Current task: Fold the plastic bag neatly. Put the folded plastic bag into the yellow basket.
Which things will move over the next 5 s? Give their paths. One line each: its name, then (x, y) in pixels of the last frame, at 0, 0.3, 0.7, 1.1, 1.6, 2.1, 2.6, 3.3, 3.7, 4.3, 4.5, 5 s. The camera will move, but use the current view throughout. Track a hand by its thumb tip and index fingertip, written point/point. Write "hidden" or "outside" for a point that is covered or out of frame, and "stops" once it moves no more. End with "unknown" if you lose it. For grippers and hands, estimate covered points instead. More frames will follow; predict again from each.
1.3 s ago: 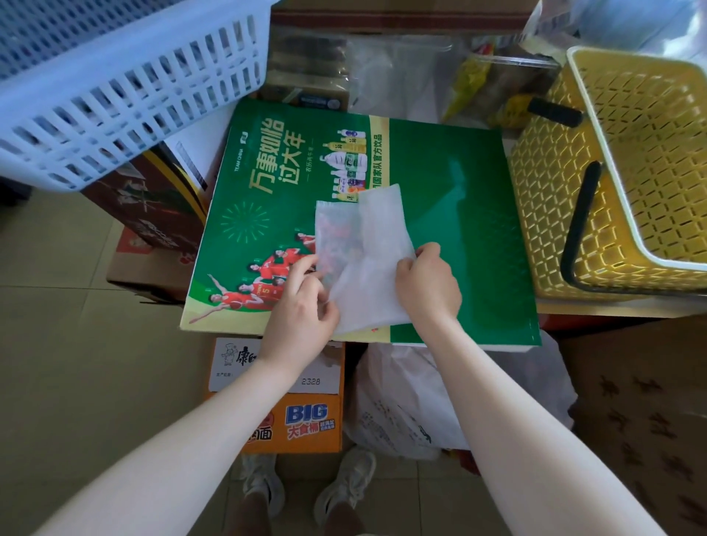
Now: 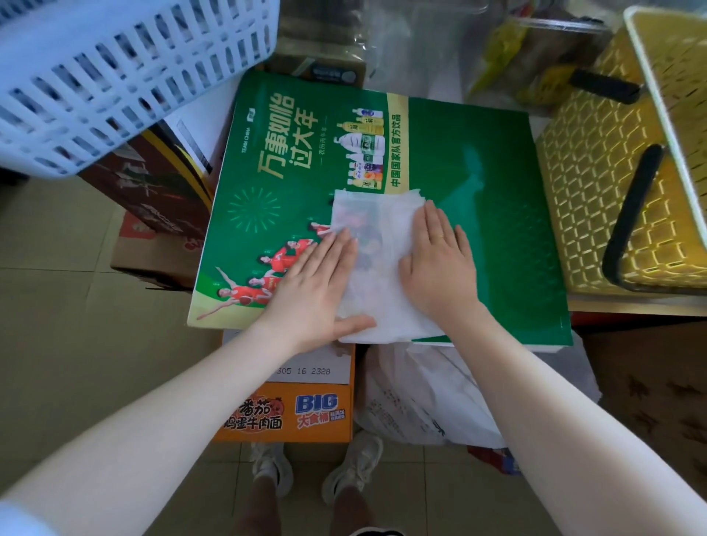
translucent white plastic bag: (381, 266) (383, 262) (384, 266) (388, 258) (377, 275) (372, 266) (374, 271) (358, 271) (376, 272) (360, 298) (362, 329) (537, 326)
left hand: (374, 316)/(353, 232) (364, 303)/(389, 273) (354, 343)/(355, 270) (355, 320)/(365, 299) (347, 290)/(337, 280) (327, 251)/(315, 275) (341, 270)/(358, 247) (354, 302)/(343, 228) (375, 301)/(379, 256) (326, 361)/(337, 292) (313, 344)/(328, 331) (471, 255)/(459, 255)
right hand: (407, 253)/(420, 207) (401, 245)/(409, 202) (388, 231)/(405, 190) (414, 288)/(408, 252) (412, 307)/(410, 299) (423, 251)/(427, 279) (416, 239)/(431, 253) (374, 273)/(389, 238) (399, 272)/(412, 228) (350, 342)/(367, 272) (372, 365)/(381, 305) (560, 323)/(563, 322)

